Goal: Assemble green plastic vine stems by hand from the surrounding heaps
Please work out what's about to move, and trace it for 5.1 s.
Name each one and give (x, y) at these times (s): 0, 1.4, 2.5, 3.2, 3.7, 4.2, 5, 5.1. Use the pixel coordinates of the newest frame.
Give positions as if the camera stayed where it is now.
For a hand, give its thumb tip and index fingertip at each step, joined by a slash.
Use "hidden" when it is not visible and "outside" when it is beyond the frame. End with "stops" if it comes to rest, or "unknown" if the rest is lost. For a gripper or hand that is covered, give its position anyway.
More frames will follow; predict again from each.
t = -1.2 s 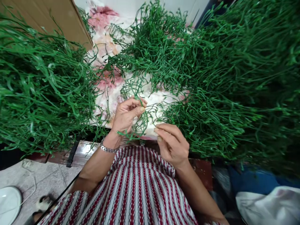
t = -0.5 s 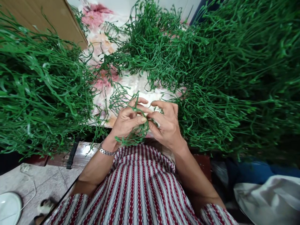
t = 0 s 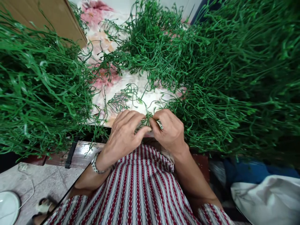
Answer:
branched green plastic vine sprig: (146, 117) (144, 124) (138, 138) (140, 129) (140, 130) (135, 128) (135, 124) (135, 125)
left hand: (146, 126)/(145, 121) (146, 129)/(145, 126) (134, 140)/(134, 143) (138, 131)/(139, 134) (138, 132)/(139, 135) (133, 128)/(135, 130) (135, 122)/(134, 122) (135, 122)/(133, 123)
right hand: (153, 118)/(153, 122) (149, 129)/(147, 126) (153, 138)/(154, 142) (139, 132)/(145, 136) (139, 134)/(144, 138) (155, 139)/(152, 146) (133, 132)/(138, 133) (133, 132)/(136, 133)

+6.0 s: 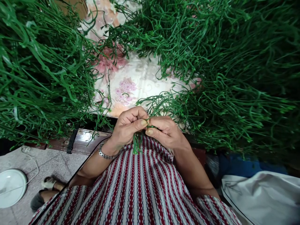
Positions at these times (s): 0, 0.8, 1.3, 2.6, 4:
branched green plastic vine sprig: (147, 120) (151, 88) (147, 81) (145, 75) (143, 81)
left hand: (149, 120)/(145, 122) (155, 89)/(150, 90) (151, 81)/(147, 84) (148, 78)/(143, 82) (145, 82)/(142, 82)
right hand: (145, 130)/(156, 134) (151, 103)/(152, 102) (153, 98)/(159, 104) (153, 105)/(159, 113) (148, 105)/(151, 111)

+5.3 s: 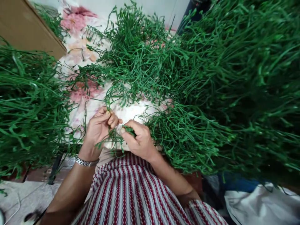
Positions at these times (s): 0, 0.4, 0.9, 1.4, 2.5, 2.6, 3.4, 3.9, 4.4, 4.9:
branched green plastic vine sprig: (110, 110) (109, 109) (98, 111) (107, 105) (110, 124) (110, 122) (108, 122) (114, 125) (115, 115) (118, 118)
small bunch of green plastic stem pieces: (130, 131) (133, 129) (135, 123) (122, 126) (124, 131) (125, 130) (121, 131) (123, 131) (125, 120) (126, 123)
left hand: (112, 113)/(108, 114) (112, 113)/(109, 114) (102, 112)/(100, 114) (106, 104)/(102, 108) (108, 131)/(108, 135) (108, 129)/(108, 134) (104, 129)/(105, 131) (112, 130)/(110, 132) (116, 118)/(116, 122) (117, 119)/(113, 126)
right hand: (123, 130)/(123, 134) (127, 128)/(126, 130) (129, 122)/(126, 118) (113, 128)/(118, 124) (112, 131)/(114, 127) (114, 130)/(114, 127) (114, 132)/(112, 128) (118, 130)/(115, 130) (116, 122)/(117, 116) (120, 123)/(121, 125)

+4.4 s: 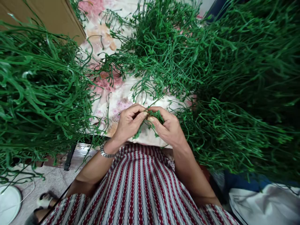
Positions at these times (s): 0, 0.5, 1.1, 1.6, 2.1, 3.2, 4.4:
branched green plastic vine sprig: (146, 110) (149, 113) (145, 119) (144, 107) (146, 107) (145, 110) (141, 113)
small bunch of green plastic stem pieces: (157, 116) (157, 120) (166, 121) (160, 110) (157, 117) (154, 117) (157, 119)
left hand: (148, 113)/(147, 118) (150, 115)/(144, 122) (146, 119)/(140, 125) (146, 109)/(143, 113) (147, 108)/(143, 112) (146, 115)/(140, 120) (142, 116)/(138, 129)
right hand: (148, 118)/(147, 111) (151, 120)/(151, 122) (156, 116)/(159, 125) (149, 110)/(149, 112) (144, 120)/(149, 120) (148, 117)/(147, 117) (150, 125)/(150, 128)

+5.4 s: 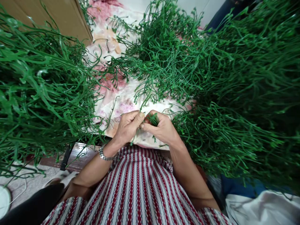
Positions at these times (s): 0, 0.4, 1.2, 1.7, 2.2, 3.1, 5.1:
branched green plastic vine sprig: (141, 109) (137, 108) (133, 108) (136, 110) (135, 106) (135, 105) (154, 114)
small bunch of green plastic stem pieces: (153, 119) (155, 119) (157, 117) (150, 122) (147, 130) (157, 120) hidden
left hand: (144, 113)/(139, 125) (140, 112)/(145, 113) (139, 113)/(144, 116) (142, 117)/(147, 116) (139, 109)/(137, 120) (140, 109)/(141, 119) (152, 131)/(146, 140)
right hand: (141, 124)/(149, 123) (145, 119)/(147, 119) (144, 119)/(149, 114) (144, 124)/(149, 126) (144, 130)/(139, 131) (149, 118)/(146, 121) unknown

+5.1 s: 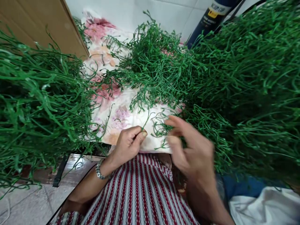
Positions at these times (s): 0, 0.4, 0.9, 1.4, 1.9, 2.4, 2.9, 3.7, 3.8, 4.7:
branched green plastic vine sprig: (147, 117) (139, 114) (132, 116) (142, 132) (140, 127) (138, 131) (138, 132) (137, 137) (136, 137) (141, 113)
left hand: (146, 134)/(141, 143) (132, 127)/(136, 131) (133, 129)/(123, 137) (134, 142)/(129, 148) (134, 138)/(135, 137) (138, 136)/(136, 135) (136, 135)/(136, 135) (141, 146)/(130, 152) (140, 149)/(130, 155) (147, 120)/(139, 123)

